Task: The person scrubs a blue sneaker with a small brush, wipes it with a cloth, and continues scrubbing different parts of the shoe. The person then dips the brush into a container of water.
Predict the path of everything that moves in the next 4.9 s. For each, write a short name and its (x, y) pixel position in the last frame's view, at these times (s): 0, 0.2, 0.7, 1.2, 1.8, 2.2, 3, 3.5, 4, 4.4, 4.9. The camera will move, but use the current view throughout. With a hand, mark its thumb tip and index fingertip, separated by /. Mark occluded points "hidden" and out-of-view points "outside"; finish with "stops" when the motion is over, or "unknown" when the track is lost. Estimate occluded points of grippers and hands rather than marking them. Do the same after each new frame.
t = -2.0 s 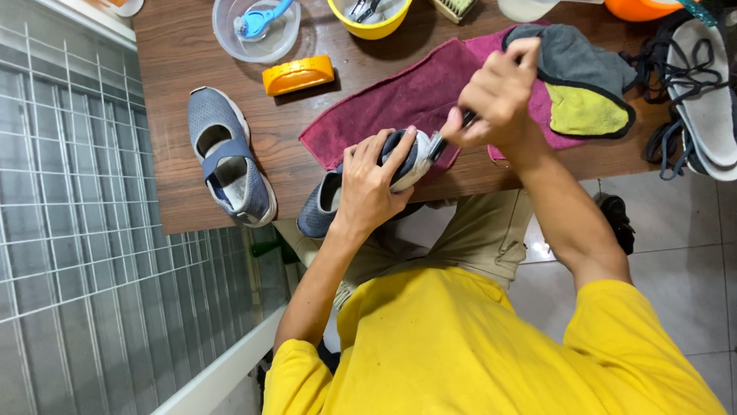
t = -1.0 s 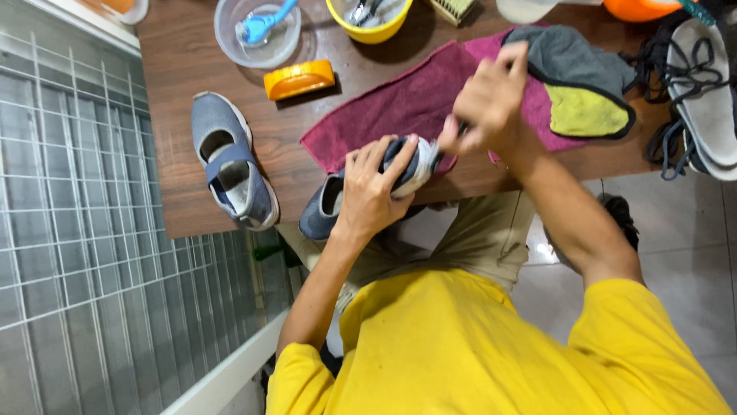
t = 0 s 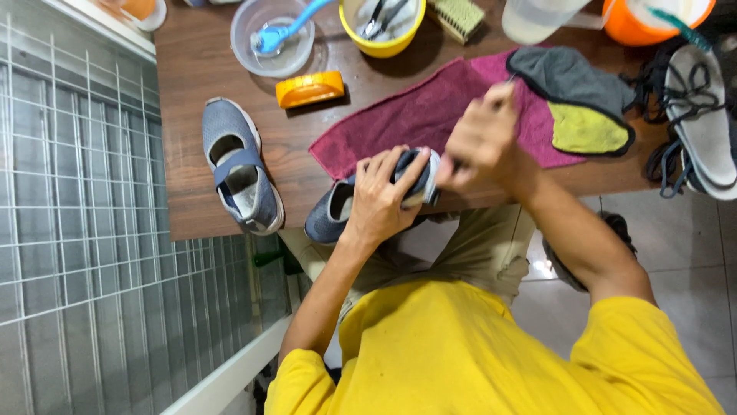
blue sneaker with white sole: (373, 196) (374, 194) (373, 197) (374, 197) (377, 193) (379, 194) (382, 192) (384, 186) (388, 177) (385, 184) (385, 186)
small black brush: (454, 165) (463, 152) (460, 162) (461, 164) (473, 137) (458, 171) (475, 134) (467, 131) (464, 126) (460, 138) (460, 145)
left hand: (422, 186)/(427, 151) (418, 190)/(429, 154) (426, 191)/(433, 160) (421, 192)/(431, 161) (415, 194)/(421, 150) (417, 196)/(420, 149) (416, 201)/(414, 136) (414, 192)/(413, 127) (404, 214)/(406, 138) (392, 210)/(414, 154) (390, 211)/(416, 156)
right hand: (458, 163)/(474, 143) (455, 139)/(473, 141) (448, 143)/(469, 144) (457, 145)/(473, 147) (465, 144)/(479, 138) (458, 153)/(470, 151) (467, 144)/(489, 136) (462, 114)/(479, 123) (457, 108)/(467, 119) (455, 123)/(464, 130) (462, 123)/(471, 129)

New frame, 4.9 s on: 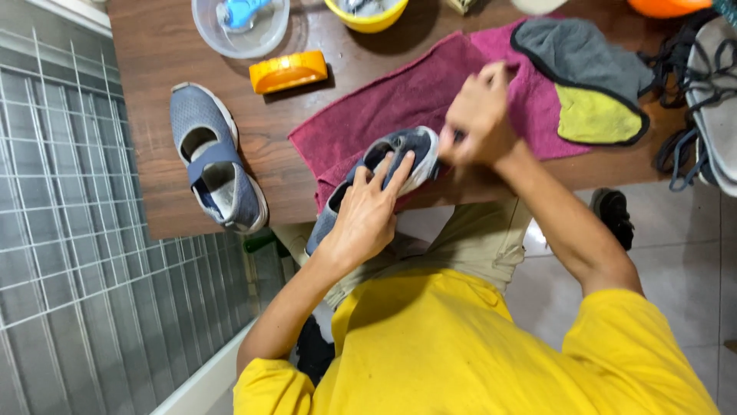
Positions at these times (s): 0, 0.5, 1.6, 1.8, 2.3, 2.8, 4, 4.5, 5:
blue sneaker with white sole: (374, 183) (373, 180) (379, 179) (377, 178) (378, 179) (378, 174) (380, 172) (377, 166) (377, 164)
small black brush: (456, 137) (454, 133) (467, 101) (466, 97) (463, 102) (467, 101) (468, 114) (450, 127) (446, 125)
left hand: (380, 208)/(408, 151) (381, 204)/(408, 149) (381, 202)/(407, 148) (383, 202)/(407, 148) (380, 202)/(406, 147) (382, 202)/(404, 142) (383, 201)/(401, 137) (381, 198)/(390, 132) (385, 200)/(390, 132)
right hand: (459, 113)/(469, 120) (455, 111)/(465, 119) (454, 91)/(465, 100) (456, 90)/(465, 100) (452, 95)/(459, 104) (456, 94)/(464, 106) (461, 104)/(465, 117) (442, 118)/(458, 126) (441, 118)/(454, 129)

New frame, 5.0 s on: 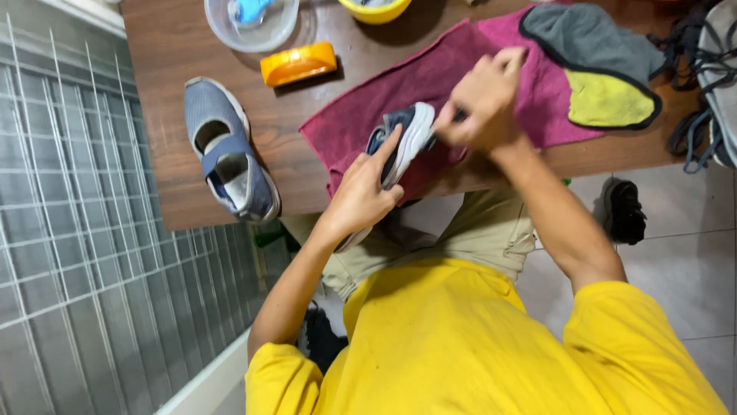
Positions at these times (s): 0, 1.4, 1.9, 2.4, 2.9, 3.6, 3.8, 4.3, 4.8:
blue sneaker with white sole: (387, 159) (391, 171) stops
small black brush: (455, 119) (455, 128) (465, 120) (465, 124) (467, 117) (455, 129) (446, 147) stops
left hand: (395, 193)/(399, 127) (401, 198)/(404, 134) (408, 200)/(411, 138) stops
right hand: (450, 112)/(462, 123) (454, 109)/(466, 117) (457, 108)/(472, 114) (457, 110)/(469, 115) (455, 111)/(472, 119) (440, 133)/(460, 127) (442, 129)/(455, 133) (446, 123)/(457, 128) (448, 120)/(458, 126)

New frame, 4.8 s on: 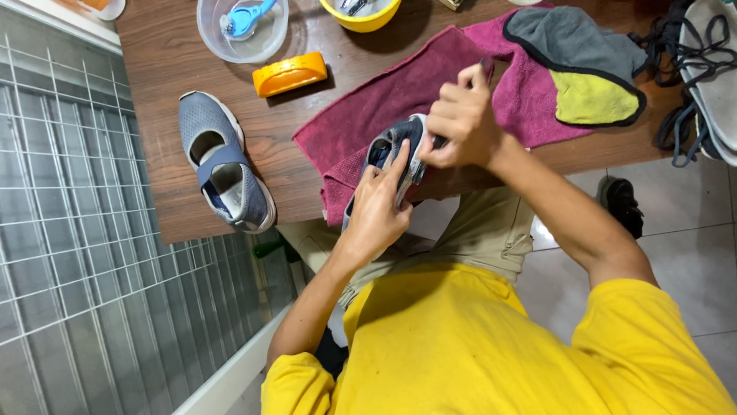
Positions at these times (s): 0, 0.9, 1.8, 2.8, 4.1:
small black brush: (440, 142) (459, 100) (453, 114) (440, 141) (432, 153)
right hand: (438, 118)/(448, 123) (450, 94)/(460, 100) (446, 103)/(457, 107) (444, 115)/(454, 123) (424, 138)/(440, 143)

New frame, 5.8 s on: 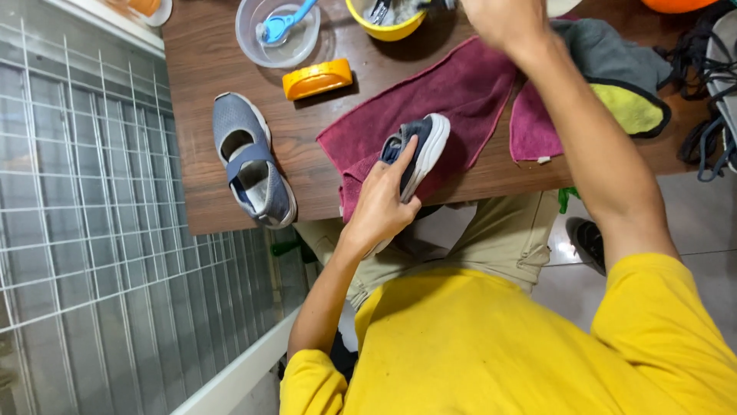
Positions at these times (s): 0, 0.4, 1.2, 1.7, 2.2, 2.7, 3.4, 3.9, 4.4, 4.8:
small black brush: hidden (473, 100) (469, 102) (472, 90) (479, 107) (473, 121) (452, 142) (442, 146) (440, 172) (454, 146)
left hand: (415, 201)/(414, 136) (414, 201)/(414, 137) (414, 204)/(418, 140) (415, 204)/(419, 141) (415, 203)/(418, 139) (413, 201)/(416, 138) (414, 202)/(417, 138) (411, 208)/(405, 139) (399, 231)/(394, 170) (400, 229)/(390, 169)

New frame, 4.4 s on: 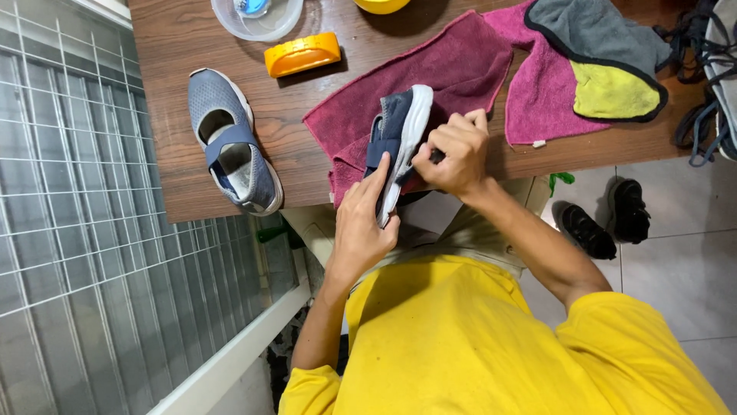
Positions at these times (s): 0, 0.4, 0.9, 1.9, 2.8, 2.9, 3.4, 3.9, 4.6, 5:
small black brush: (433, 157) (447, 129) (422, 140) (422, 153) (416, 160) (418, 149) (420, 147) (415, 161) (425, 133) (424, 145)
right hand: (423, 142)/(438, 151) (439, 114)/(451, 130) (428, 146)/(426, 137) (429, 158)/(429, 149) (426, 161)/(415, 155) (423, 156)/(415, 149) (423, 157)/(415, 151) (422, 163)/(418, 159) (431, 142)/(425, 140) (436, 151)/(431, 148)

